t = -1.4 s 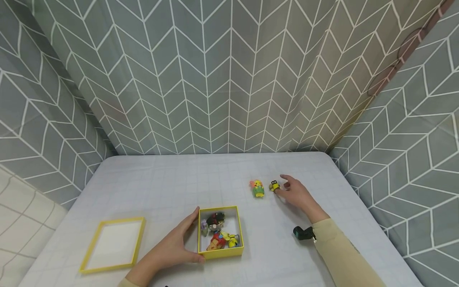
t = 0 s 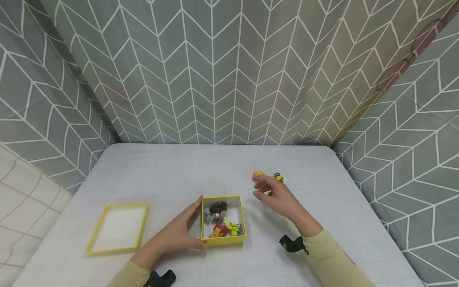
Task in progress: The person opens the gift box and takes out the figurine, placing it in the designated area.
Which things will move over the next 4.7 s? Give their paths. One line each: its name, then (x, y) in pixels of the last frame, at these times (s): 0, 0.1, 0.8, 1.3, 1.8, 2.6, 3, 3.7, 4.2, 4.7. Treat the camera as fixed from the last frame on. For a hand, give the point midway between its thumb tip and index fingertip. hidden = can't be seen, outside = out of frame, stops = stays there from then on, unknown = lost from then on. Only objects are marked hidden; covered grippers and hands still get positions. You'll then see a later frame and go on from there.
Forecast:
red and orange cone-shaped figurine: (219, 230) (219, 230) (219, 230) (219, 230) (219, 230) (215, 228) (216, 227) (215, 217) stops
right hand: (251, 187) (248, 189) (226, 207) (221, 220) (219, 231) (214, 233) (214, 231) (213, 218) stops

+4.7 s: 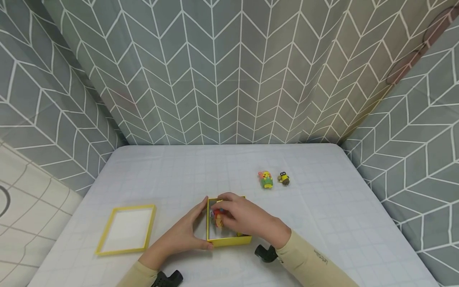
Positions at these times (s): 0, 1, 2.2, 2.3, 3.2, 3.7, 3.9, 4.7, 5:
red and orange cone-shaped figurine: (218, 218) (218, 212) (229, 196) (230, 195) (254, 188) (273, 182) (282, 179) (302, 174) (304, 175)
right hand: (215, 216) (212, 215) (223, 200) (225, 198) (252, 190) (272, 184) (280, 181) (302, 175) (304, 176)

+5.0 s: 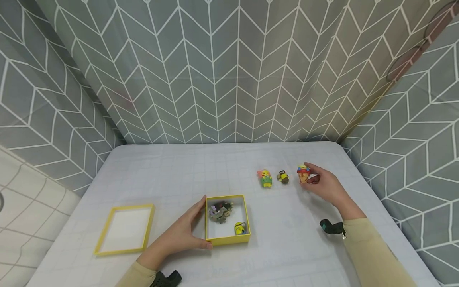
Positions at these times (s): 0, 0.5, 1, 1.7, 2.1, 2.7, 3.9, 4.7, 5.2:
right hand: (304, 175) (305, 175) (304, 176) (307, 176) (307, 175) (315, 169) (251, 203) (230, 213) (220, 216)

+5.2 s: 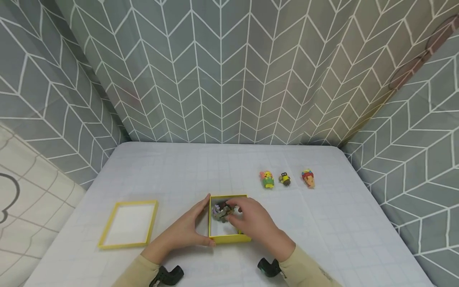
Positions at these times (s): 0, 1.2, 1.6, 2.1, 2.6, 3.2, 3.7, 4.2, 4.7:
tiny gray figurine with white belly: hidden hidden (228, 207) (229, 203) (230, 200) (235, 196) (241, 191) stops
right hand: (224, 214) (220, 215) (223, 212) (227, 205) (226, 201) (231, 193) (236, 187) (236, 189) (236, 193)

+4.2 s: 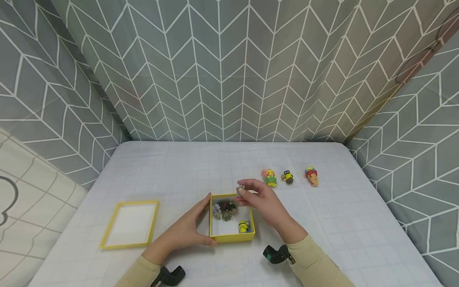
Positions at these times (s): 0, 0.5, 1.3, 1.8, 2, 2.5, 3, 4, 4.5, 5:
tiny gray figurine with white belly: (240, 191) (241, 190) (257, 185) (289, 182) (304, 180) (330, 171) (334, 174) (334, 177) stops
right hand: (237, 189) (236, 193) (253, 188) (286, 184) (300, 180) (328, 172) (332, 177) (333, 178) (342, 176) (325, 178)

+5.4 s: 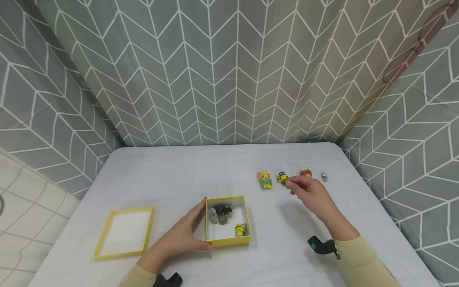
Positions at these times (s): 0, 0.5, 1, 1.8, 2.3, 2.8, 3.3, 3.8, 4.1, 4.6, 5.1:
olive-gray figurine: (223, 219) (223, 219) (223, 219) (223, 219) (222, 222) (220, 224) (219, 226) (218, 225) (216, 221) (217, 214) (219, 200)
lavender-gray figurine: (213, 214) (213, 214) (213, 214) (213, 214) (214, 217) (217, 229) hidden hidden hidden hidden hidden
right hand: (285, 184) (254, 192) (231, 199) (212, 212) (213, 220) (216, 235) (217, 233) (217, 233) (215, 228) (214, 220) (215, 203)

